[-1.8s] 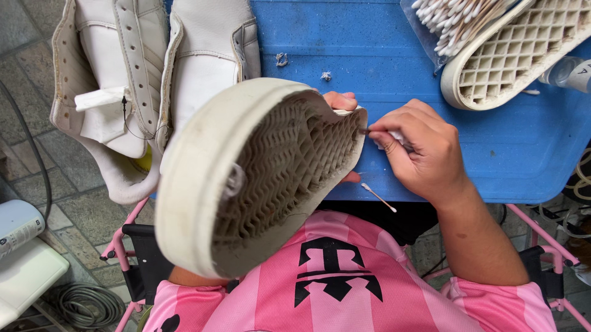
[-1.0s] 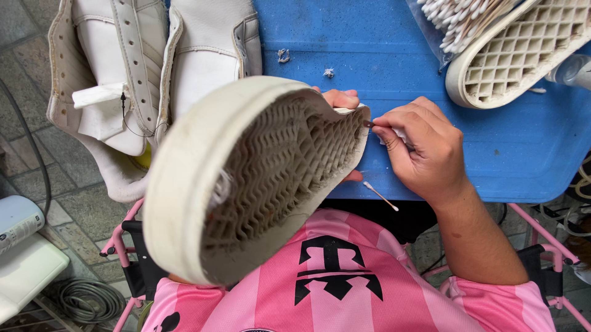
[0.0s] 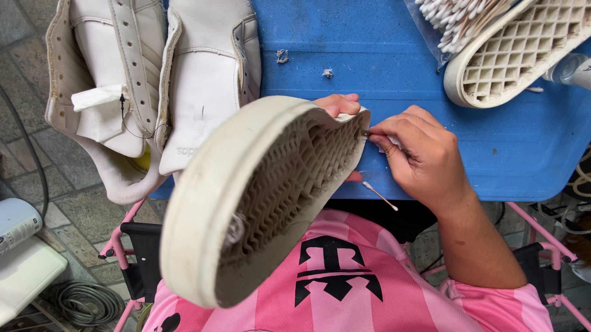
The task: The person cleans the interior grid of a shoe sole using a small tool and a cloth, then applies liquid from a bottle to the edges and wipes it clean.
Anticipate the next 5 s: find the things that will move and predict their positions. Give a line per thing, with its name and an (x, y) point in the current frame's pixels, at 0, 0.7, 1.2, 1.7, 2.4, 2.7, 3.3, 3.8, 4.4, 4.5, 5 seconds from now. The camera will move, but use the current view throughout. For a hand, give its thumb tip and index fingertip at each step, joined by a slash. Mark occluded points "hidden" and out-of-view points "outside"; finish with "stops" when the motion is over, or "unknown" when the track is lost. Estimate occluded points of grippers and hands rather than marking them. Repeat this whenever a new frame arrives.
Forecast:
cream rubber shoe sole: (270, 189) (274, 213) (297, 203) (297, 197) (300, 200) (299, 198) (298, 198) (297, 199) (297, 203) (298, 203) (304, 201)
small metal blade: (368, 134) (368, 134) (370, 99) (364, 97) (365, 103) (365, 97) (366, 97) (364, 102) (362, 107) stops
small white cloth: (392, 142) (395, 145) (384, 114) hidden hidden hidden (381, 121) (395, 118) (395, 119) (393, 124) (395, 124)
left hand: (359, 184)/(339, 113) (360, 179)/(329, 135) (356, 173)/(320, 145) (338, 164)/(326, 144) (340, 167)/(324, 142) (338, 165)/(320, 139) (338, 168)/(319, 139) (334, 172)/(318, 142) (338, 171)/(316, 145) (339, 168)/(322, 146) (337, 168)/(326, 148)
right hand: (374, 136)/(378, 131) (375, 137)/(378, 131) (377, 99)/(383, 93) (370, 92)/(380, 97) (372, 103)/(374, 99) (369, 93)/(379, 97) (374, 97)/(376, 98) (373, 102)/(375, 103) (371, 106)/(373, 104) (370, 113)/(368, 110) (374, 112)/(374, 108)

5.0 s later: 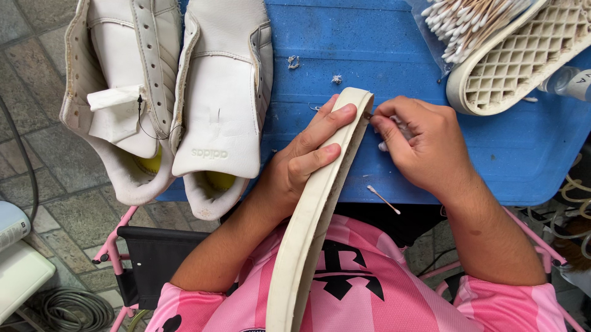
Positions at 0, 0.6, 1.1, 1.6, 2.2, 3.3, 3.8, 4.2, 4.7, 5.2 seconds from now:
cream rubber shoe sole: (312, 203) (309, 203) (308, 200) (330, 180) (329, 180) (321, 181) stops
small metal blade: (368, 116) (366, 127) (386, 117) (395, 109) hidden (347, 96) (348, 111) (349, 106) (351, 101) (349, 123)
left hand: (344, 171)/(336, 151) (346, 170)/(331, 149) (340, 176)/(323, 153) (343, 165)/(350, 149) (341, 137)/(340, 76) (326, 138)/(331, 92) (329, 140)/(323, 82) (331, 139)/(331, 89) (331, 140)/(326, 85) (334, 140)/(324, 81)
right hand: (379, 118)/(378, 114) (376, 127)/(372, 124) (400, 123)/(384, 122) (380, 112)/(382, 118) (373, 109)/(380, 114) (351, 95)/(365, 95) (354, 114)/(360, 108) (354, 107)/(359, 103) (363, 102)/(361, 97) (364, 127)/(355, 120)

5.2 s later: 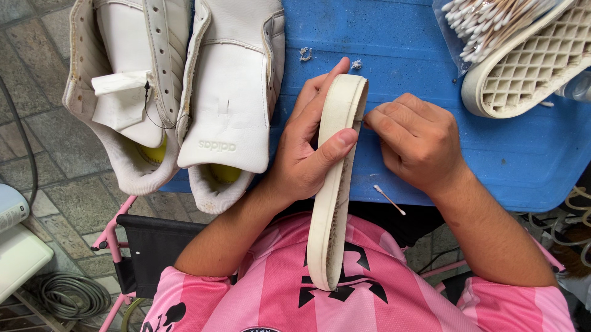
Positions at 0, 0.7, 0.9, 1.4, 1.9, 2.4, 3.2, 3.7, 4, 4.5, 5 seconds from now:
small metal blade: (363, 120) (362, 105) hidden hidden hidden (359, 115) (362, 108) (363, 110) (359, 114) (362, 120) (360, 125)
small white cloth: hidden (384, 119) hidden hidden hidden (387, 125) (390, 121) (398, 122) (392, 129) (396, 133) (394, 134)
right hand: (378, 124)/(370, 117) (376, 101)/(373, 98) (376, 104)/(373, 99) (381, 114)/(373, 110) (380, 121)/(368, 112) (373, 113)/(374, 108) (370, 108)/(374, 103) (371, 110)/(377, 107) (367, 117)/(369, 111) (369, 121)/(370, 117) (369, 128)/(368, 123)

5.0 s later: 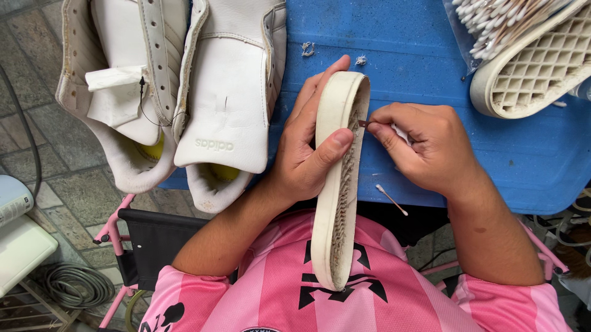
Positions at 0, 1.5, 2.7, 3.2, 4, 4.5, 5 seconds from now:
right hand: (374, 128)/(373, 122) (374, 127)/(371, 123) (389, 121)/(376, 113) (386, 132)/(376, 125) stops

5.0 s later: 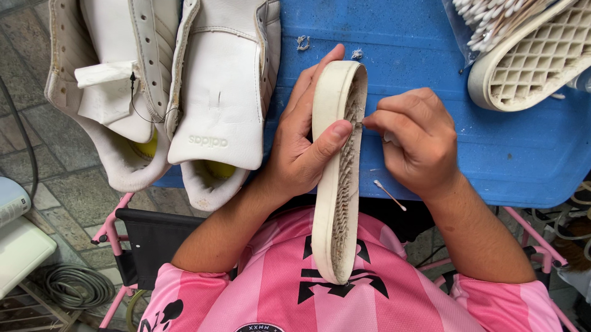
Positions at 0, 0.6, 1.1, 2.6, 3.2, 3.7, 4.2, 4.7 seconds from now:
cream rubber shoe sole: (337, 172) (336, 173) (337, 173) (328, 159) (335, 162) (336, 162) (349, 151) (343, 160)
small metal blade: (360, 124) (357, 130) (358, 133) (404, 122) (413, 113) (454, 109) (396, 80) (384, 58)
small white cloth: (391, 137) (386, 145) (389, 146) (410, 135) (413, 130) (424, 139) (412, 98) (398, 75)
left hand: (344, 127)/(339, 72) (343, 128)/(335, 68) (340, 129)/(337, 72) (364, 139)/(362, 121) (340, 146)/(335, 129) (350, 107)/(349, 80) (292, 88)/(300, 28) (272, 123)/(296, 58)
right hand: (382, 124)/(374, 119) (379, 132)/(368, 127) (380, 133)/(371, 129) (396, 109)/(403, 104) (404, 106)/(413, 98) (430, 111)/(440, 104) (396, 89)/(401, 79) (352, 116)/(351, 98)

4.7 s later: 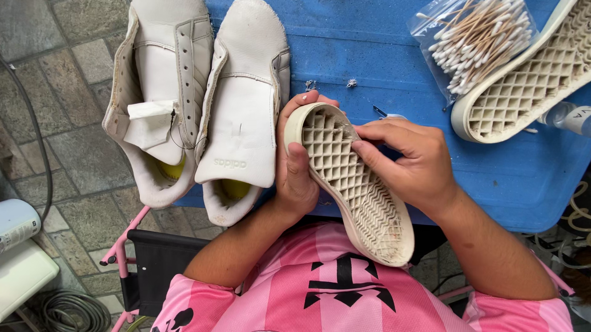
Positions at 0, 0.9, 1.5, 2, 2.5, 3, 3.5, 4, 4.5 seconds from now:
cream rubber shoe sole: (349, 182) (352, 178) (349, 179) (353, 181) (334, 185) (335, 182) stops
small translucent dropper bottle: hidden hidden hidden hidden hidden (401, 129) (392, 125) (391, 139) (392, 162)
left hand: (293, 149)/(311, 99) (308, 142)/(310, 98) (317, 143)/(317, 94) (332, 152)/(291, 82) (304, 137)/(302, 82) (313, 137)/(309, 86) stops
right hand: (356, 145)/(355, 131) (359, 143)/(357, 128) (359, 142)/(360, 135) (381, 68)/(399, 49) unknown

